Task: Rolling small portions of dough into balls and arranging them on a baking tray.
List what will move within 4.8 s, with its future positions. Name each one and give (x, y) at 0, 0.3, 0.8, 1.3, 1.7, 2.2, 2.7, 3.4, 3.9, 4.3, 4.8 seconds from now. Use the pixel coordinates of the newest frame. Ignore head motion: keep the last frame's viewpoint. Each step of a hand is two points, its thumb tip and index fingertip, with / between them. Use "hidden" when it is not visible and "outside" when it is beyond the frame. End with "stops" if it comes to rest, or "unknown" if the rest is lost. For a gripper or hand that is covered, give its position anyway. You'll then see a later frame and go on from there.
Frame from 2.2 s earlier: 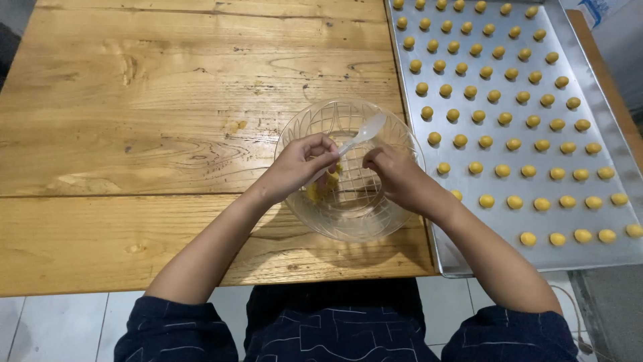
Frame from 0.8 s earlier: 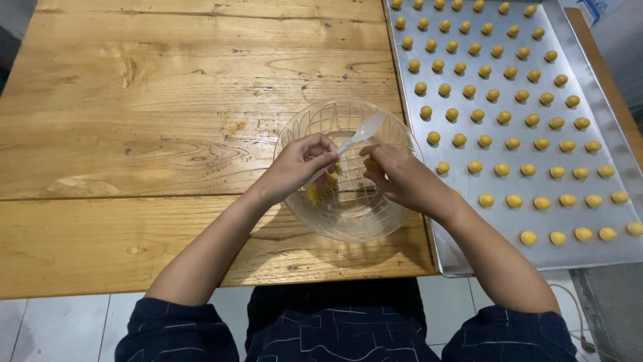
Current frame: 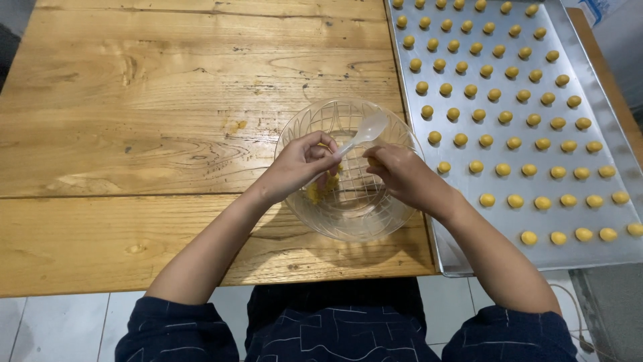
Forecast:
translucent plastic spoon: (347, 148) (345, 145) (345, 144) (348, 154) (351, 162) (353, 169) (354, 172) (352, 169) (352, 164) (349, 160) (348, 156)
yellow dough ball: (373, 161) (375, 160) (379, 159) (398, 138) (376, 150) (379, 159) (382, 161) (380, 154) (381, 148) (377, 143) (375, 139)
left hand: (340, 159)/(339, 155) (340, 156)/(338, 146) (337, 152)/(336, 147) (337, 159)/(339, 157) (339, 167)/(345, 168) (345, 172)/(351, 171) (347, 180)/(351, 174) (346, 176)/(351, 170) (346, 172)/(351, 168) (344, 165)/(347, 163) (341, 161)/(346, 160)
right hand: (367, 167)/(366, 161) (370, 166)/(362, 161) (376, 166)/(367, 148) (395, 143)/(388, 128) (381, 153)/(370, 146) (385, 157)/(372, 142) (378, 164)/(372, 158) (380, 152)/(376, 145) (418, 126)/(386, 116) (459, 111)/(403, 93) (417, 161)/(395, 101)

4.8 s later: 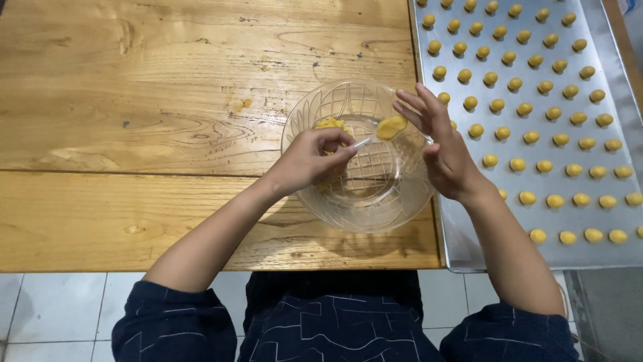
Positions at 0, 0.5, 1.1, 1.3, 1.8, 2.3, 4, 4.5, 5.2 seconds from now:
translucent plastic spoon: (361, 144) (364, 143) (366, 151) (367, 157) (365, 157) (366, 162) (370, 184) stops
yellow dough ball: (391, 127) (392, 125) (396, 134) (399, 137) (394, 136) (399, 135) hidden hidden hidden
left hand: (353, 148)/(358, 148) (353, 149)/(358, 149) (359, 159)/(363, 155) (361, 164)/(362, 159) (359, 168)/(361, 162) (362, 180)/(362, 168) (384, 54)/(414, 58) (386, 79)/(431, 29) (390, 103)/(450, 53)
right hand: (439, 154)/(417, 86) (413, 157)/(420, 87) (388, 140)/(398, 106) (379, 144)/(392, 119) (381, 145)/(392, 125) (392, 142)/(392, 129) (379, 136)/(393, 51) (375, 169)/(350, 67) (372, 150)/(335, 61)

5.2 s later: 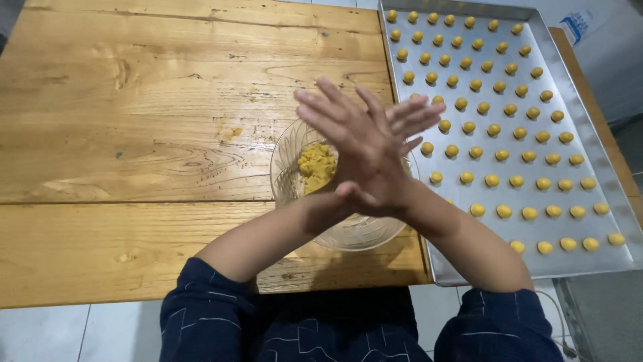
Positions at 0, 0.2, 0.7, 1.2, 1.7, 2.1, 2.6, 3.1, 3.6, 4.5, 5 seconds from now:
left hand: (362, 132)/(412, 89) (362, 106)/(407, 76) (368, 128)/(414, 91) (384, 127)/(409, 93) (366, 118)/(409, 63) (387, 131)/(420, 101) (358, 155)/(373, 94) (361, 140)/(390, 98) (328, 139)/(365, 85) (314, 110)/(321, 79) (387, 95)/(414, 84)
right hand: (348, 175)/(312, 98) (350, 165)/(319, 88) (343, 207)/(301, 133) (358, 170)/(330, 94) (345, 204)/(312, 127) (355, 176)/(328, 101) (355, 168)/(338, 84) (357, 172)/(335, 92) (358, 169)/(338, 89) (349, 161)/(331, 91) (365, 135)/(378, 114)

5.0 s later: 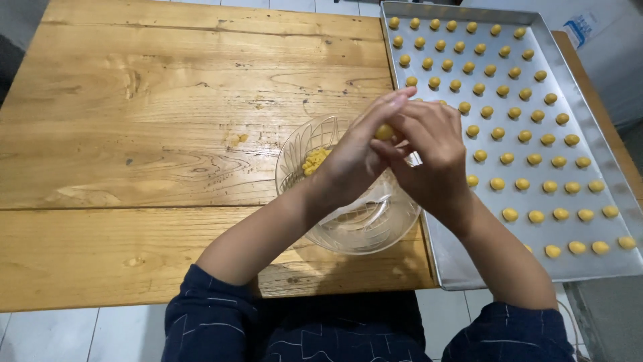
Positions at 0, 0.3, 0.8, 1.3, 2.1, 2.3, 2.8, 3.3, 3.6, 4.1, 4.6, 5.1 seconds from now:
yellow dough ball: (384, 132) (410, 120) (409, 125) (399, 130) (399, 135) (399, 135) (401, 139) (406, 153) (418, 182) (448, 206) (560, 248) (495, 248)
left hand: (391, 99)/(418, 87) (412, 120)/(430, 105) (406, 125)/(421, 106) (403, 133)/(416, 109) (401, 133)/(413, 107) (399, 133)/(416, 108) (398, 138)/(418, 110) (410, 162)/(428, 120) (423, 195)/(447, 146) (437, 222)/(464, 160) (443, 284)/(471, 215) (442, 253)/(464, 194)
right hand: (370, 138)/(382, 117) (393, 124)/(403, 106) (392, 131)/(407, 107) (385, 134)/(397, 110) (384, 139)/(398, 115) (386, 138)/(400, 113) (386, 142)/(408, 112) (393, 168)/(411, 125) (426, 197)/(414, 163) (450, 221)/(442, 199) (555, 258)/(559, 242) (491, 258)/(492, 246)

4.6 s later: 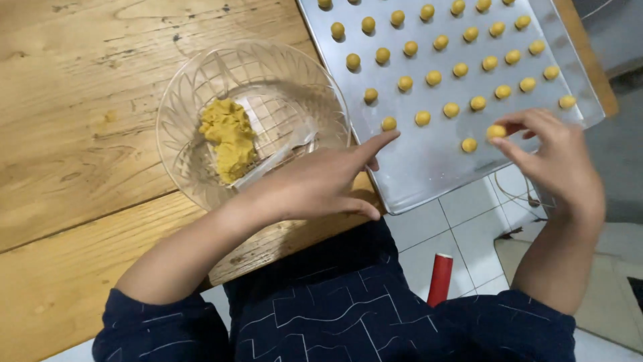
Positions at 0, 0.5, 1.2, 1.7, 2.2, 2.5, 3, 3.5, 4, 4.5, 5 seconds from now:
translucent plastic spoon: (274, 161) (278, 150) (283, 137) (190, 95) (175, 63) (143, 61) (150, 59) (150, 61) (156, 61) (158, 61) (161, 62)
yellow dough ball: (496, 133) (435, 152) hidden hidden hidden hidden hidden hidden hidden hidden hidden
small piece of yellow dough: hidden hidden hidden hidden hidden (218, 99) (220, 95) (234, 102) hidden hidden hidden
left hand: (379, 221)/(396, 132) (367, 193)/(376, 114) (279, 167)/(265, 145) (209, 101)/(200, 109) (183, 67)/(191, 73) (152, 60)/(163, 71) (161, 65)/(169, 73) (162, 68)/(169, 76) (168, 69)/(175, 76) (171, 69)/(178, 77) (174, 71)/(179, 78)
right hand: (493, 145)/(495, 126) (433, 163)/(432, 149) (309, 163)/(292, 128) (270, 70)/(261, 65) (215, 115)/(223, 109) (234, 120)/(241, 111) (231, 104)/(236, 102) (241, 109)/(229, 95) (250, 91)/(242, 95) (252, 86)/(250, 95) (250, 102)/(247, 102)

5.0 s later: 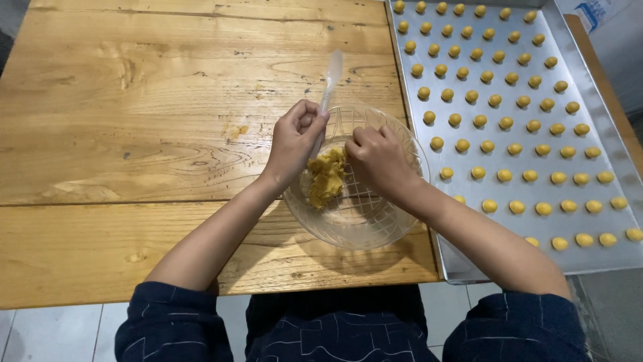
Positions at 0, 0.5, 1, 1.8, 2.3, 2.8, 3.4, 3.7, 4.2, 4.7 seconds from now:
translucent plastic spoon: (323, 107) (328, 106) (330, 111) (332, 111) (332, 112) (332, 113) (333, 116) (335, 116) stops
small piece of yellow dough: hidden (361, 155) (363, 159) (366, 157) (366, 157) (369, 139) (375, 137) (379, 143) (380, 129) hidden
left hand: (325, 115)/(326, 120) (329, 115)/(328, 122) (332, 118)/(331, 124) (332, 120)/(331, 127) (332, 121)/(333, 128) (334, 122)/(333, 128) (337, 123)/(335, 129) (337, 124)/(336, 129) stops
right hand: (355, 151)/(353, 151) (364, 155)/(362, 149) (374, 151)/(365, 148) (362, 148)/(361, 148) (371, 148)/(351, 135) (364, 155)/(356, 129) (371, 145)/(365, 134) (373, 150)/(371, 139) (376, 136)/(368, 132) (377, 138)/(369, 137)

